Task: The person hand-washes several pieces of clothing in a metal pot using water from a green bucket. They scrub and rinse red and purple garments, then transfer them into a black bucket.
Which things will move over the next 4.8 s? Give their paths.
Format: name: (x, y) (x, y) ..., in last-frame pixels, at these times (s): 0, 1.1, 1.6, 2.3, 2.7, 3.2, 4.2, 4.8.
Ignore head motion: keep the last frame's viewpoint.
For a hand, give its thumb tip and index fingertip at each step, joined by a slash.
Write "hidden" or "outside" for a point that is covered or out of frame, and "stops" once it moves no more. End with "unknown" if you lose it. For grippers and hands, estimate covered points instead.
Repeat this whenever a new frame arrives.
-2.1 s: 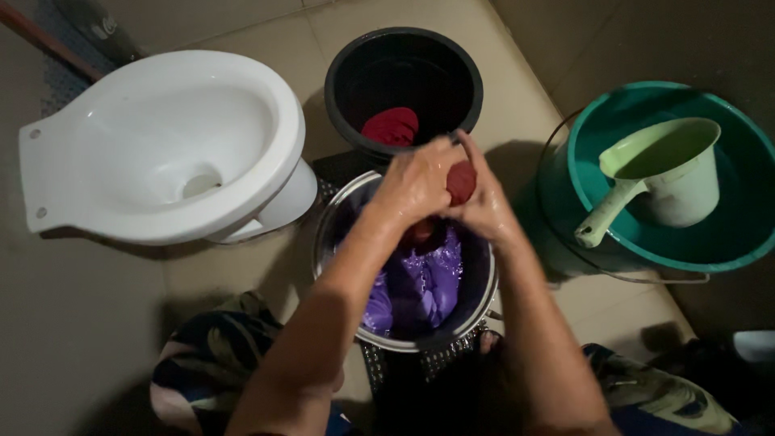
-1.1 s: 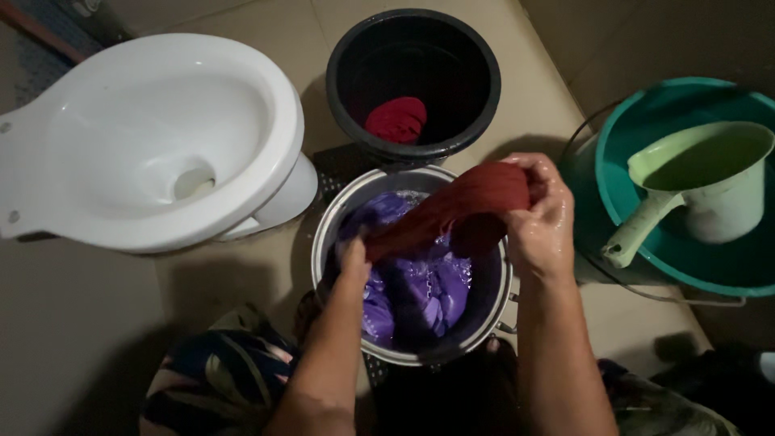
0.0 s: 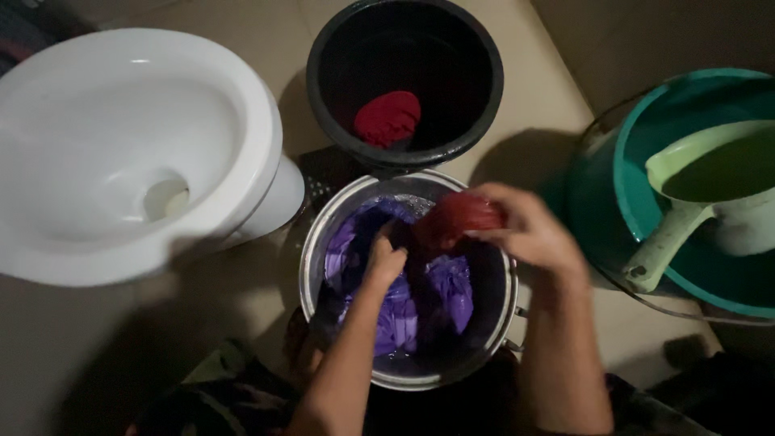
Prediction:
dark red garment: (451, 222) (459, 224) (443, 241) (445, 225) (431, 221) (431, 233) (439, 265) (442, 343)
left hand: (404, 241)/(401, 219) (464, 252)/(446, 187) (410, 237)/(418, 210) (380, 239)/(370, 185) (369, 237)/(397, 219) (391, 181)/(393, 172) (424, 198)/(447, 208) (488, 309)/(464, 303)
right hand: (487, 235)/(467, 201) (491, 243)/(456, 204) (450, 260)/(475, 214) (507, 216)/(505, 197) (480, 195)/(470, 183) (446, 275)/(472, 230) (456, 306)/(465, 287) outside

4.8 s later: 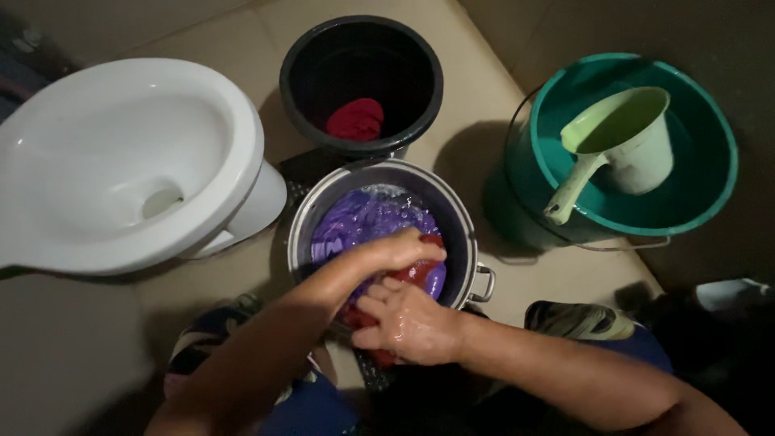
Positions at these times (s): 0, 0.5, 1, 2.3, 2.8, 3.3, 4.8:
dark red garment: (406, 276) (402, 296) (399, 263) (383, 275) (405, 301) (401, 301) (385, 282)
left hand: (443, 250)/(426, 253) (431, 265)/(417, 268) (415, 248)/(427, 260) (407, 212)/(416, 231) (441, 266)/(436, 284) (432, 260)/(422, 266) (415, 245)/(412, 251)
right hand: (390, 358)/(363, 341) (375, 348)/(363, 346) (378, 266)/(375, 249) (373, 324)/(361, 291) (379, 379)/(358, 364) (354, 333)/(342, 329) (377, 330)/(377, 322)

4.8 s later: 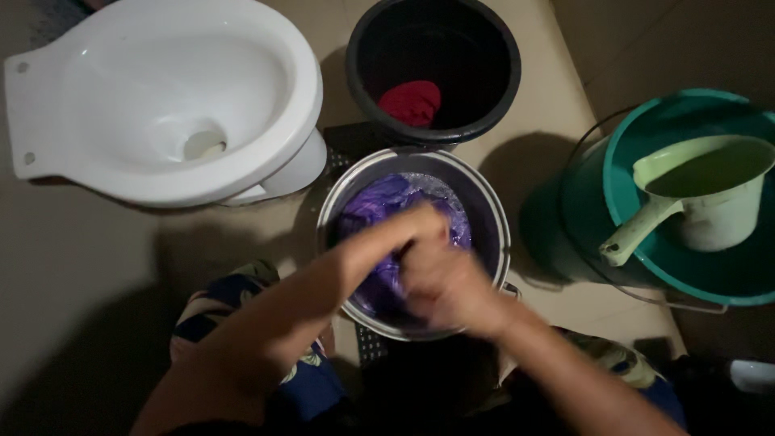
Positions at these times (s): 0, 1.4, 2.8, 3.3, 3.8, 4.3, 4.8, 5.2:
purple jersey: (385, 218) (414, 228) (418, 218) (462, 196) (431, 227) (427, 242) (438, 210) (485, 208)
left hand: (449, 225)/(443, 230) (443, 140)/(444, 126) (443, 129)/(434, 129) (388, 68)/(381, 75) (429, 126)/(423, 127) (446, 132)/(451, 137) (409, 97)/(404, 106) (470, 189)/(473, 142)
right hand: (413, 301)/(416, 293) (464, 193)/(461, 193) (462, 239)/(456, 235) (609, 179)/(597, 200) (463, 202)/(505, 162) (421, 208)/(439, 182) (501, 156)/(504, 163) (602, 113)/(591, 126)

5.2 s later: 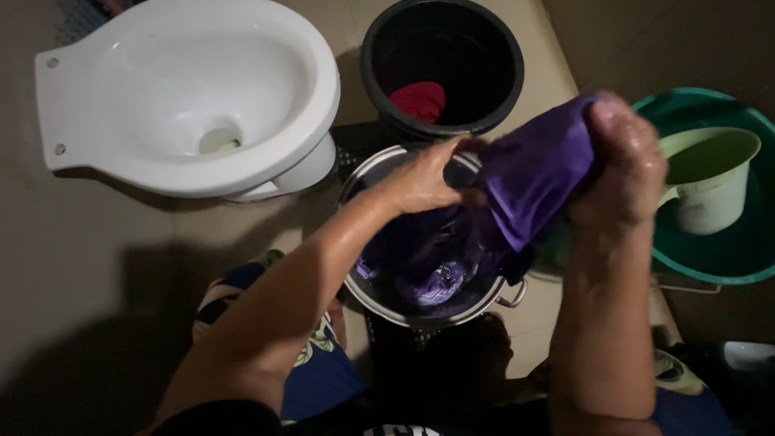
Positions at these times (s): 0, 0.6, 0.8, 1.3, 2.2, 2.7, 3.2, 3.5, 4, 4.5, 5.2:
purple jersey: (490, 212) (427, 238) (425, 232) (434, 219) (435, 239) (509, 201) (432, 227) (436, 225) (448, 228) (449, 224) (441, 236)
left hand: (478, 191)/(481, 149) (464, 156)/(454, 161) (454, 145)/(445, 150) (448, 127)/(448, 147) (441, 199)/(432, 162) (448, 176)/(449, 173) (463, 152)/(450, 172) (442, 144)/(430, 154) (482, 195)/(472, 177) (445, 159)/(454, 146) (470, 202)/(470, 188)
right hand: (598, 120)/(589, 132) (444, 236)/(461, 211) (473, 227)/(472, 206) (515, 210)/(536, 177) (489, 202)/(480, 206) (647, 139)/(636, 134) (436, 260)/(448, 236) (488, 218)/(487, 209) (473, 214)/(496, 175) (520, 207)/(533, 202) (484, 252)/(487, 208)

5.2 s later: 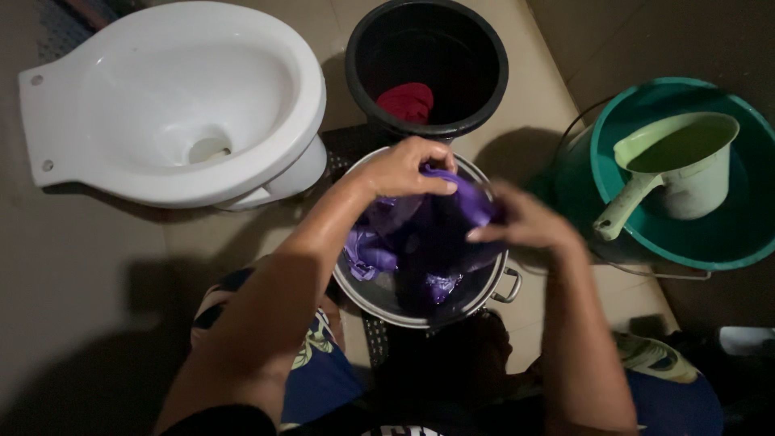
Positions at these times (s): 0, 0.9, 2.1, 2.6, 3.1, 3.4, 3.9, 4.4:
purple jersey: (430, 228) (397, 237) (404, 236) (473, 238) (517, 173) (407, 216) (402, 239) (404, 231)
left hand: (455, 191)/(455, 178) (390, 291)/(388, 284) (389, 291)/(390, 281) (480, 144)/(466, 142) (494, 62)/(493, 61) (421, 252)/(422, 246) (407, 266)/(418, 250) (400, 271)/(412, 262)
right hand: (475, 241)/(476, 196) (419, 301)/(415, 285) (440, 290)/(443, 277) (600, 183)/(609, 184) (621, 133)/(624, 121) (430, 273)/(437, 241) (424, 275)/(431, 257) (424, 282)/(435, 255)

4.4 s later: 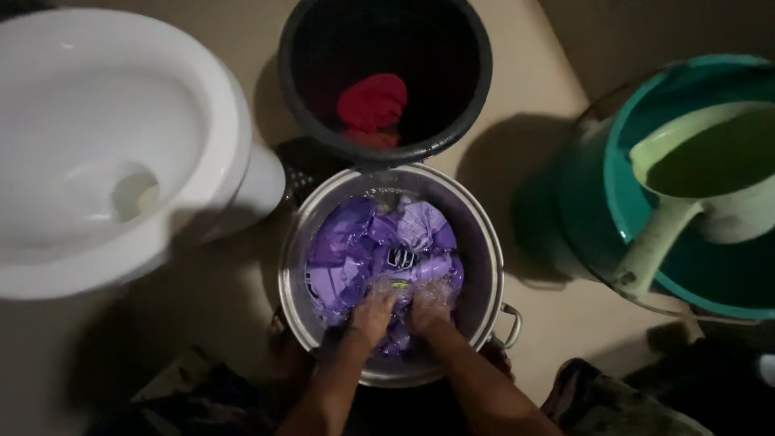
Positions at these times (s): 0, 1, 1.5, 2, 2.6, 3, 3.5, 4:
purple jersey: (385, 257) (595, 289) (404, 312) (409, 355) (426, 329) (416, 321) (405, 309) (390, 307)
light green water dipper: (717, 172) (717, 172) (717, 172) (717, 172) (756, 169) (745, 185) (741, 154) (594, 154)

